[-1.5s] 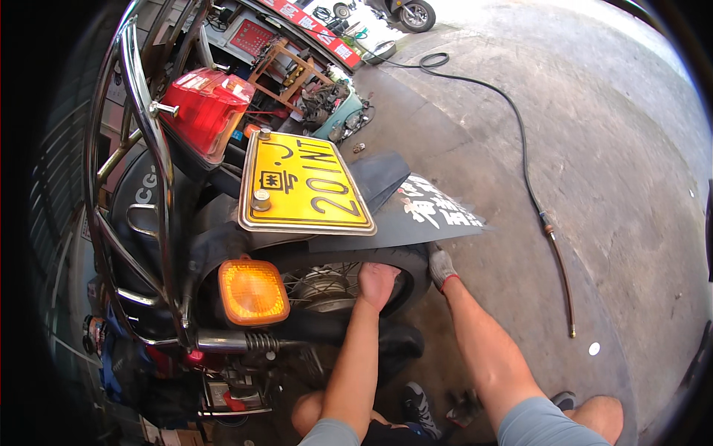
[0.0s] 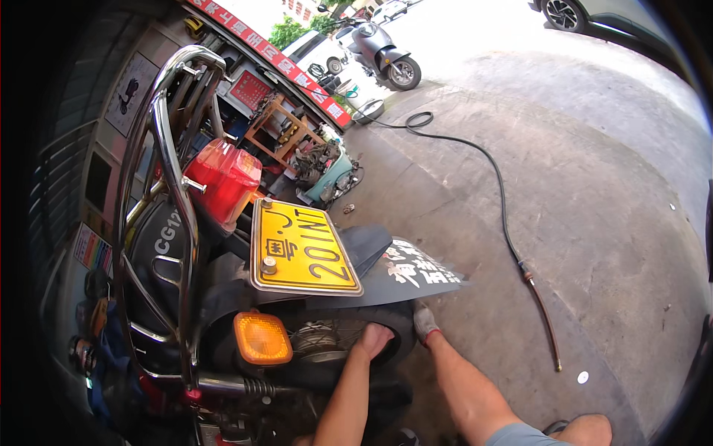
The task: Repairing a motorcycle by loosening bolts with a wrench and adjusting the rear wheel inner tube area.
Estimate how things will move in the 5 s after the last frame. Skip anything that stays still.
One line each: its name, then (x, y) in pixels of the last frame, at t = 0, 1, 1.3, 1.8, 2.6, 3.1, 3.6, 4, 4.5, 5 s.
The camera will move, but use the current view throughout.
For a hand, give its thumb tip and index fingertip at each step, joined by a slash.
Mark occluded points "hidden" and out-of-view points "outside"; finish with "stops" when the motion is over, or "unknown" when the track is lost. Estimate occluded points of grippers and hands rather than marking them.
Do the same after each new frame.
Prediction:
spoked motorcycle wheel with black tire: (336, 338) (332, 337) (328, 337) (315, 343) (327, 336) (320, 338) (328, 335) (328, 338) (310, 341) (324, 335)
left hand: (383, 318)/(396, 316) (367, 310)/(383, 304) (384, 329)/(386, 335) (378, 328)/(388, 330) (365, 311)/(381, 304) (352, 311)/(367, 302) (391, 332)/(396, 342) (393, 335)/(394, 340) (368, 328)/(378, 328) (363, 312)/(380, 305)
right hand: (412, 311)/(408, 302) (416, 301)/(409, 304) (408, 301)/(404, 295) (398, 307)/(394, 299) (410, 303)/(404, 295) (407, 303)/(399, 304) (411, 299)/(406, 300) (410, 308)/(404, 299) (394, 304)/(388, 300) (409, 307)/(404, 298)

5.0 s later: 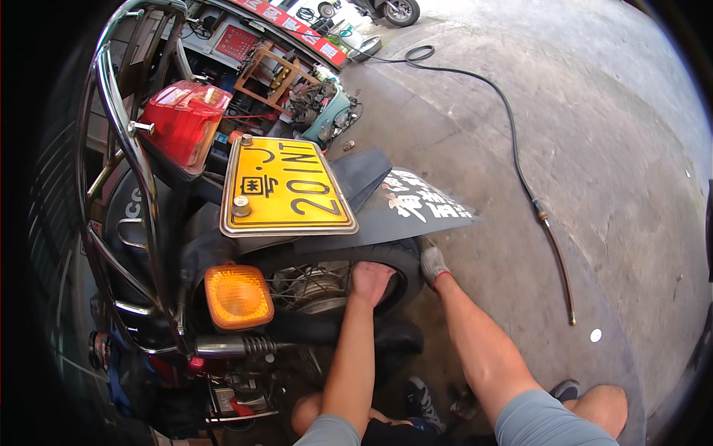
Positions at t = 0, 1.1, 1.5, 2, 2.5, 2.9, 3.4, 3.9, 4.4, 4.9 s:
spoked motorcycle wheel with black tire: (328, 281) (329, 285) (339, 283) (331, 281) (344, 275) (327, 282) stops
left hand: (367, 253)/(385, 245) (396, 280)/(397, 284) (405, 275)/(413, 276) (391, 265)/(402, 263) (395, 249)/(410, 243) (352, 251)/(368, 236) (386, 271)/(394, 280) (399, 272)/(407, 276) (393, 264)/(402, 262) (367, 256)/(384, 247)
right hand: (417, 246)/(411, 236) (414, 237)/(409, 237) (425, 252)/(422, 242) (418, 249)/(415, 235) (433, 233)/(425, 228) (419, 233)/(407, 232) (412, 239)/(408, 238) (420, 237)/(411, 236) stops

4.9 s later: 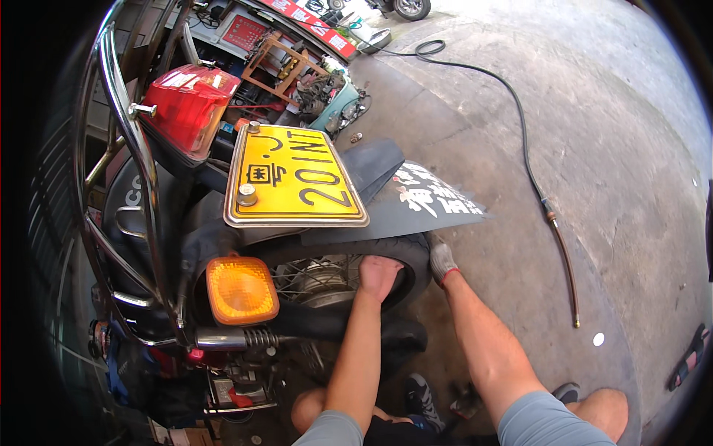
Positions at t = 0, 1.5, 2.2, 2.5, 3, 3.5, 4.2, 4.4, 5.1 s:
left hand: (377, 248)/(394, 240) (393, 269)/(395, 273) (388, 250)/(404, 245) (367, 247)/(384, 239) (412, 269)/(411, 274) (408, 268)/(410, 276) (403, 252)/(414, 252) (384, 254)/(397, 250) (365, 251)/(377, 242)
right hand: (430, 234)/(421, 230) (426, 229)/(414, 231) (433, 230)/(422, 234) (429, 231)/(416, 233) (430, 229)/(427, 222) (427, 232)/(424, 229) (431, 236)/(425, 228) (420, 244)/(414, 231) (423, 247)/(419, 237)

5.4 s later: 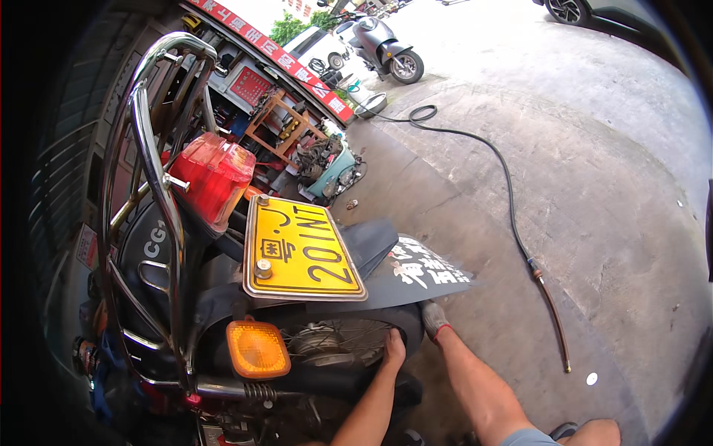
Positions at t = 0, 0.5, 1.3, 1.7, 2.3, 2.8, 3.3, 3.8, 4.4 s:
left hand: (392, 329)/(399, 330) (389, 335)/(392, 342) (376, 317)/(391, 310) (344, 317)/(357, 303) (404, 324)/(411, 329) (391, 337)/(394, 341) (391, 332)/(399, 334) (385, 319)/(393, 321) (348, 317)/(358, 307)
right hand: (419, 308)/(414, 300) (412, 311)/(411, 299) (417, 310)/(412, 298) (407, 305)/(402, 299) (432, 296)/(428, 289) (418, 312)/(414, 306) stops

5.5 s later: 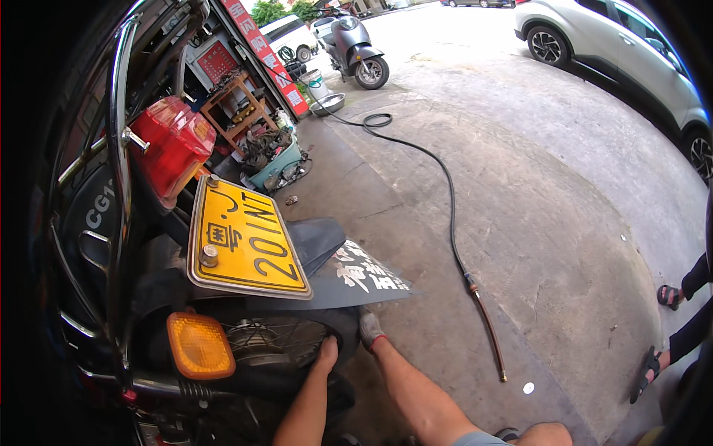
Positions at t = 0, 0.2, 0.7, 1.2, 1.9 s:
left hand: (330, 337)/(333, 339) (322, 338)/(326, 341) (320, 329)/(325, 336) (310, 322)/(316, 329) (336, 332)/(336, 327)

